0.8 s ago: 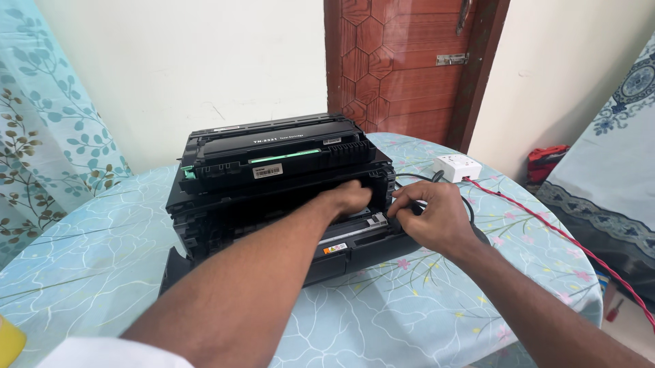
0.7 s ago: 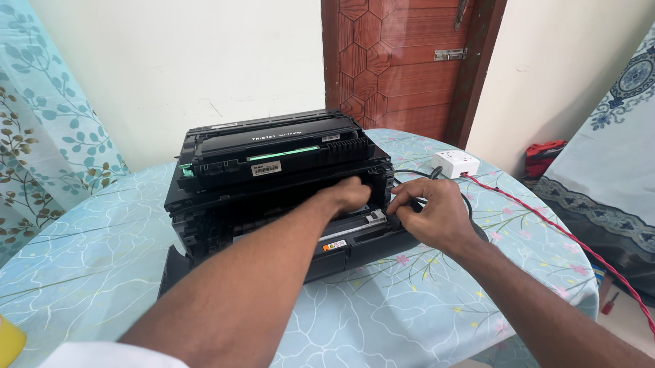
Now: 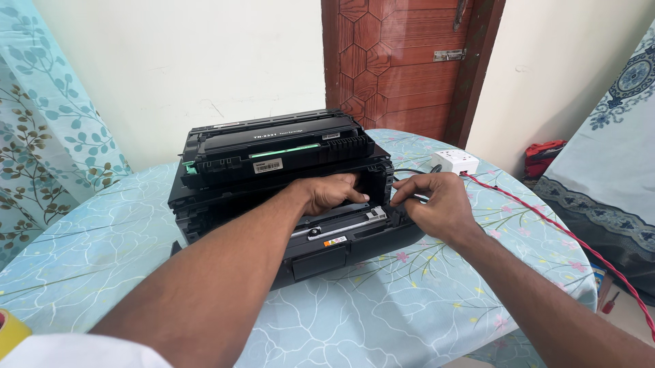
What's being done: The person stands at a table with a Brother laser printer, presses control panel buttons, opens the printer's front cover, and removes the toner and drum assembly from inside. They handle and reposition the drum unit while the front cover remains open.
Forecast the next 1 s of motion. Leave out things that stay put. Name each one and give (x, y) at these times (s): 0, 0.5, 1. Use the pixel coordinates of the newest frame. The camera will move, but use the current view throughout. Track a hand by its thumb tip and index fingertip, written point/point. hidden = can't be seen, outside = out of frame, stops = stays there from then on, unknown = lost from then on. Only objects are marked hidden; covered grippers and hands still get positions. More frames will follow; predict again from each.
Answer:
left hand: (369, 200)/(370, 188) (361, 202)/(375, 177) (358, 188)/(366, 180)
right hand: (412, 203)/(395, 201) (414, 204)/(397, 200) (400, 196)/(386, 193)

